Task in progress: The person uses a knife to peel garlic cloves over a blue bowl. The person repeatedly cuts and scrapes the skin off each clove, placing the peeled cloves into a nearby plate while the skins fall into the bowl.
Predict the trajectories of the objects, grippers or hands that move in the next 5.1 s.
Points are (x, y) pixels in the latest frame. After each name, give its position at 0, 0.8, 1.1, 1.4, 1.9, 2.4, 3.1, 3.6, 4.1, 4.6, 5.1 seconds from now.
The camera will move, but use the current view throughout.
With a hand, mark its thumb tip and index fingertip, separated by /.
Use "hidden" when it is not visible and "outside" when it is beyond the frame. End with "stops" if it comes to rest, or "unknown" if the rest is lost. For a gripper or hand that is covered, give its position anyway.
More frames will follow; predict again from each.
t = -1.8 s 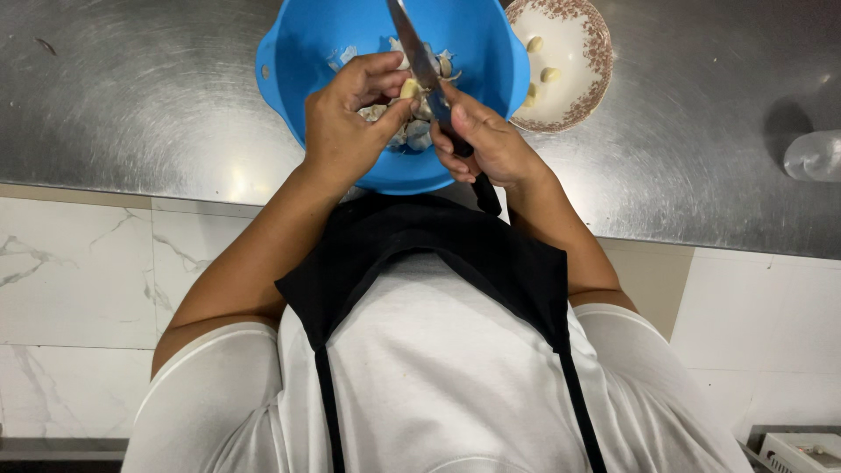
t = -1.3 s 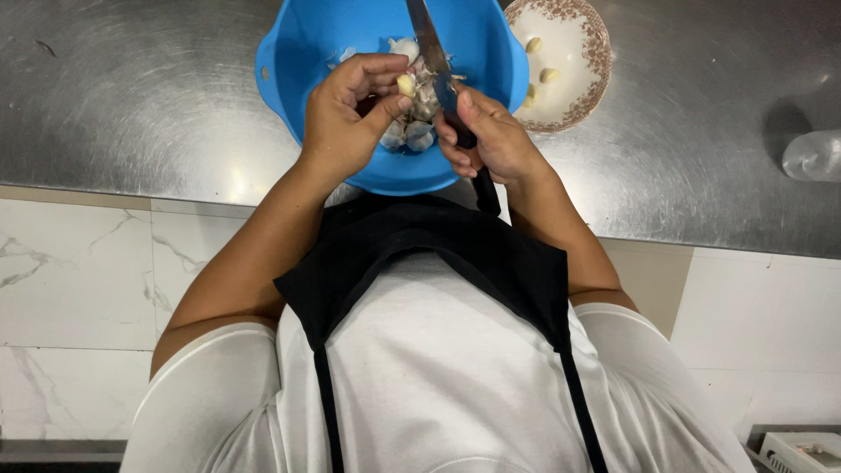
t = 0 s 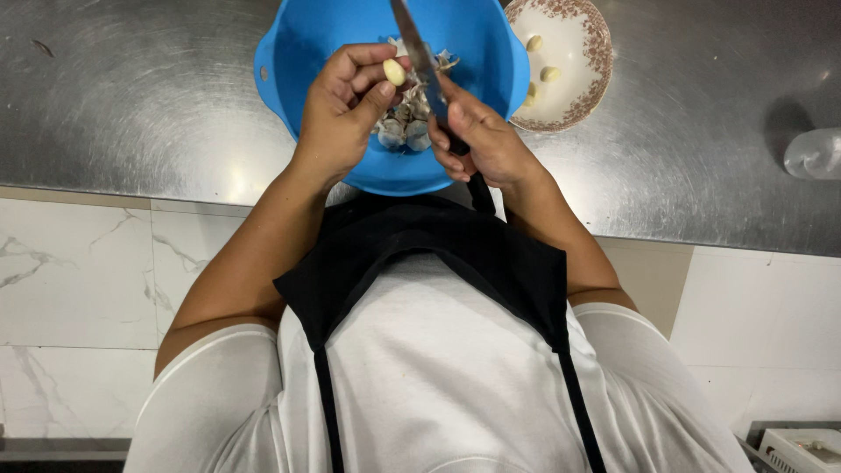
kitchen knife with black and orange handle: (438, 102) (431, 105) (438, 102) (451, 99) (452, 39) (468, 113) (497, 104) (494, 107) (494, 94) (477, 96) (479, 96)
plump garlic clove: (394, 72) (403, 79) (406, 82) (408, 84) (532, 83) (538, 76) stops
slender curved garlic clove: hidden hidden hidden hidden hidden hidden hidden hidden (441, 93) (433, 91) (398, 63)
left hand: (390, 82)/(393, 52) (398, 84)/(407, 59) (397, 86)/(409, 59) (397, 89)/(412, 62) (532, 96)/(542, 72) (503, 32)/(492, 21) (347, 140)/(370, 119) (360, 127)/(369, 116) (434, 97)/(439, 94) (423, 84)/(427, 98) (387, 64)/(411, 71)
right hand: (459, 103)/(423, 66) (452, 110)/(416, 78) (462, 98)/(417, 92) (471, 82)/(436, 96) (467, 81)/(440, 101) (455, 117)/(458, 126) (492, 108)/(462, 79) (491, 99)/(460, 79) (458, 109)/(460, 72) (436, 108)/(435, 98) (440, 108)/(442, 90)

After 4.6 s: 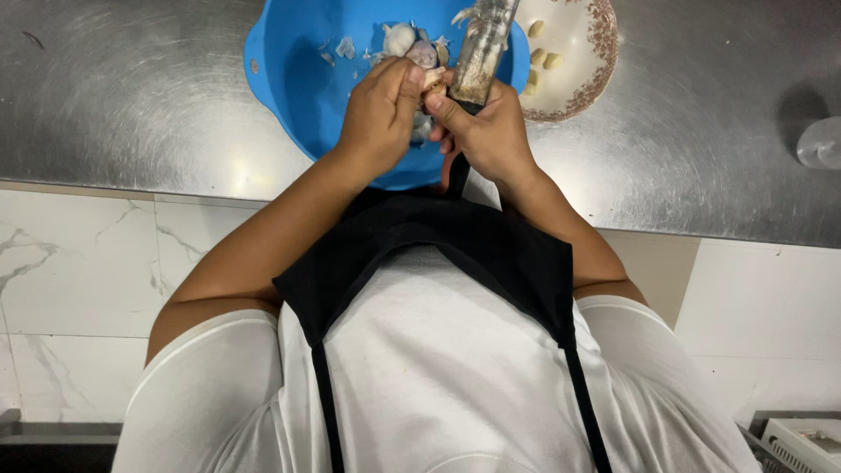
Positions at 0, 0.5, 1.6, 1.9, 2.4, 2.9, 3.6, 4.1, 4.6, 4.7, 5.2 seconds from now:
kitchen knife with black and orange handle: (473, 83) (476, 83) (443, 92) (439, 93) (439, 89) (455, 85) (442, 89) (445, 85) (431, 92) stops
slender curved garlic clove: (428, 78) (392, 49) (409, 77) (408, 78) (410, 72) (411, 82) (411, 74) stops
left hand: (418, 71)/(422, 85) (381, 51)/(406, 58) (411, 81)/(411, 59) (408, 81)/(406, 59) (409, 81)/(412, 46) (406, 92)/(413, 66) (412, 78)/(402, 68) (408, 78)/(406, 63) (405, 73)/(399, 60) stops
right hand: (431, 95)/(430, 85) (435, 95)/(438, 77) (465, 97)/(421, 74) (458, 95)/(419, 94) (457, 87)/(420, 78) (469, 72)/(446, 44) (462, 87)/(418, 66) (468, 78)/(435, 98) (454, 96)/(418, 64) (453, 95)/(417, 70) (458, 88)/(423, 98)

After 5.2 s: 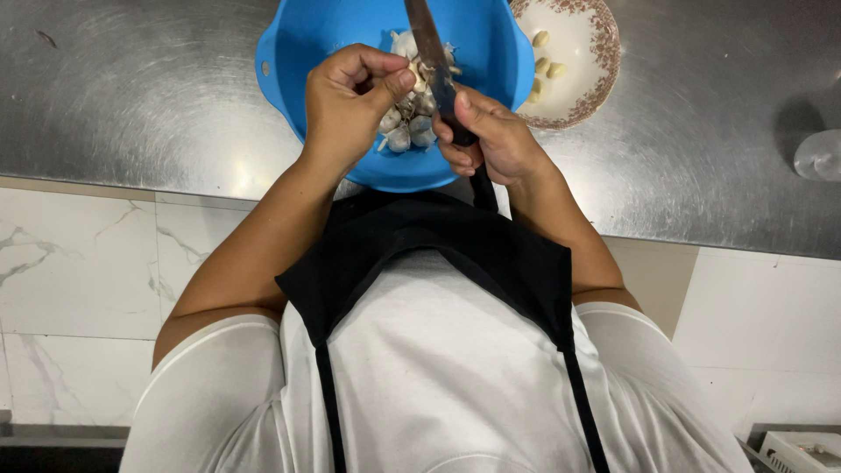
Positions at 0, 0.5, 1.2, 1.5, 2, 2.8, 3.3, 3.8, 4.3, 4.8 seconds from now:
kitchen knife with black and orange handle: (443, 92) (437, 93) (434, 94) (442, 91) (454, 88) (437, 93) (435, 95) (436, 94) (464, 85) (438, 92)
slender curved garlic clove: (415, 76) (413, 68) (415, 74) (418, 77) (402, 69) (409, 76) (415, 80) (416, 78) (400, 63) (419, 76)
left hand: (410, 71)/(405, 67) (408, 66)/(405, 64) (410, 74)/(405, 68) (410, 71)/(406, 63) (393, 64)/(397, 46) (412, 82)/(408, 58) (414, 85)/(405, 63) (415, 88)/(410, 74) (398, 66)/(397, 38) (415, 80)/(412, 64)
right hand: (464, 91)/(429, 100) (452, 92)/(423, 68) (450, 97)/(422, 70) (457, 86)/(423, 66) (472, 72)/(435, 74) (456, 93)/(420, 68) (453, 101)/(429, 58) (455, 99)/(421, 65) (479, 76)/(446, 48) (455, 93)/(424, 62)

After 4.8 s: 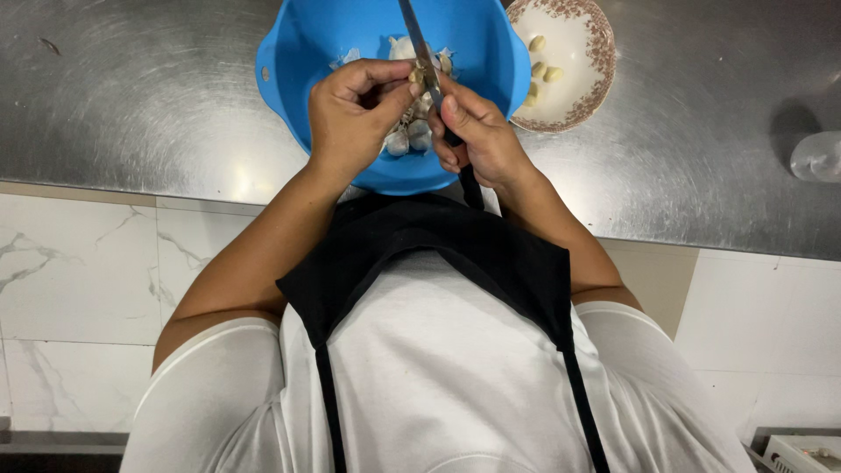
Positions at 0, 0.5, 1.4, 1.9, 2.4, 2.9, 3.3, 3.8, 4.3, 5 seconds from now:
kitchen knife with black and orange handle: (436, 96) (438, 92) (444, 92) (439, 95) (437, 96) (457, 90) (430, 95) (447, 92) (468, 87) (441, 97)
slender curved garlic clove: (417, 80) (402, 75) (413, 84) (401, 69) (410, 75) (405, 79) (405, 75) (410, 77) (403, 78) (410, 80)
left hand: (414, 84)/(410, 68) (395, 77)/(390, 65) (403, 84)/(407, 62) (392, 69)/(395, 59) (399, 74)/(399, 66) (395, 76)/(398, 65) (393, 70)/(395, 63) (413, 91)/(407, 55) (404, 92)/(405, 51) (410, 93)/(403, 69)
right hand: (453, 96)/(422, 66) (455, 88)/(425, 64) (465, 84)/(427, 65) (458, 89)/(431, 50) (456, 92)/(414, 75) (475, 79)/(440, 76) (442, 106)/(420, 70) (459, 89)/(435, 58) (479, 73)/(457, 39) (458, 91)/(418, 80)

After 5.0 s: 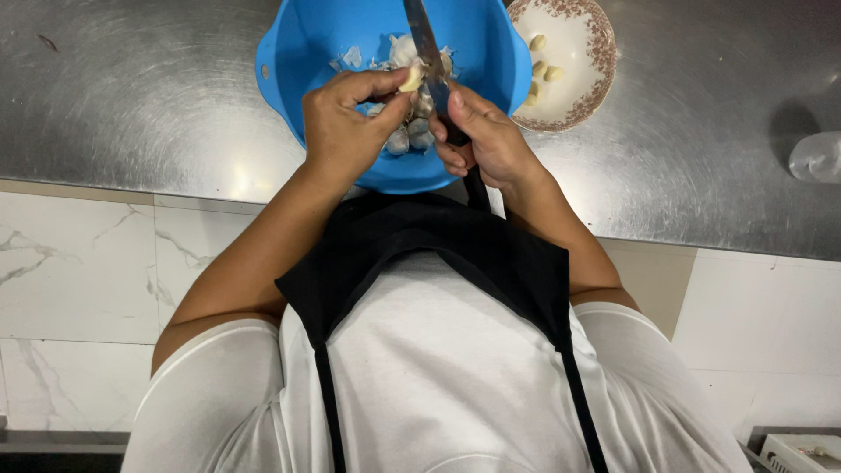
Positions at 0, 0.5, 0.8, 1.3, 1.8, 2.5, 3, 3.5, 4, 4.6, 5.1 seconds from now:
kitchen knife with black and orange handle: (442, 96) (439, 96) (447, 93) (439, 93) (449, 110) (449, 117) (430, 92) (478, 85) (520, 86) (527, 79) (492, 74)
slender curved garlic clove: (411, 79) (412, 79) (413, 79) (410, 71) (472, 77) (559, 78) stops
partial garlic bulb: hidden hidden hidden hidden hidden hidden hidden hidden (458, 122) (466, 118) (456, 99)
left hand: (411, 91)/(404, 68) (413, 93)/(406, 73) (413, 93)/(407, 73) (409, 86)/(401, 74) (470, 96)/(468, 71) (511, 25)/(485, 23) (389, 41)/(393, 48) (412, 56)/(409, 56) (393, 171)/(412, 150) (452, 138)/(469, 100) (461, 126)/(461, 77)
right hand: (459, 90)/(419, 79) (462, 91)/(421, 88) (463, 82)/(431, 108) (460, 84)/(422, 96) (461, 85)/(436, 100) (466, 79)/(431, 103) (435, 113)/(414, 100) (477, 113)/(445, 75) (514, 94)/(491, 68) (509, 97)/(498, 60) (461, 102)/(465, 66)

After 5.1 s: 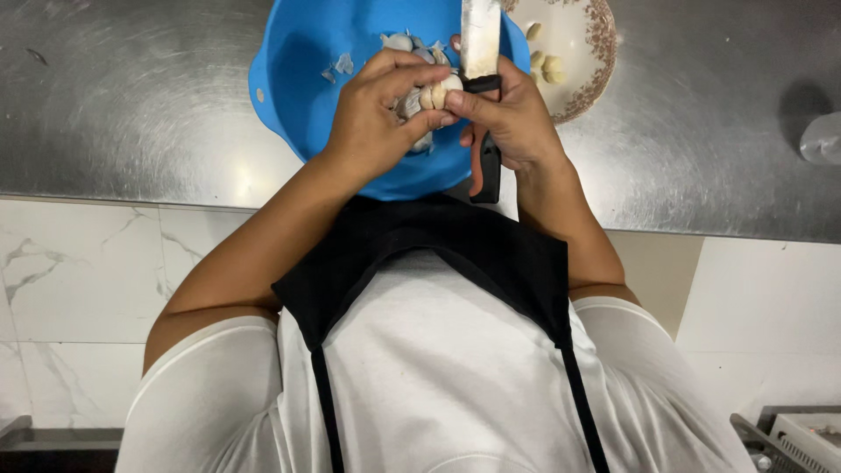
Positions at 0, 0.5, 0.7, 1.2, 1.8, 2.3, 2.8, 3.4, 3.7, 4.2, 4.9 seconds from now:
kitchen knife with black and orange handle: (481, 66) (476, 69) (477, 69) (417, 82) (404, 97) (406, 90) (438, 83) (435, 87) (445, 86) (451, 81) (434, 91)
partial garlic bulb: (442, 93) (441, 103) (441, 108) (426, 154) stops
short garlic clove: (427, 97) (420, 94) (410, 76) (412, 61) (420, 74) (417, 72) (419, 81) (408, 81) (412, 84) (399, 71) (408, 67)
left hand: (451, 121)/(447, 70) (427, 110)/(438, 74) (413, 84)/(418, 62) (408, 79)/(421, 63) (414, 85)/(424, 63) (417, 97)/(418, 89) (419, 87)/(428, 66) (424, 96)/(422, 62) (419, 101)/(424, 67) (406, 82)/(406, 51) (409, 81)/(405, 50)
right hand: (450, 96)/(454, 58) (451, 104)/(452, 70) (448, 106)/(453, 76) (429, 121)/(439, 51) (414, 138)/(430, 63) (423, 129)/(434, 66) (453, 98)/(432, 65) (453, 94)/(421, 74) (466, 84)/(427, 70) (466, 89)/(445, 38) (454, 110)/(421, 64)

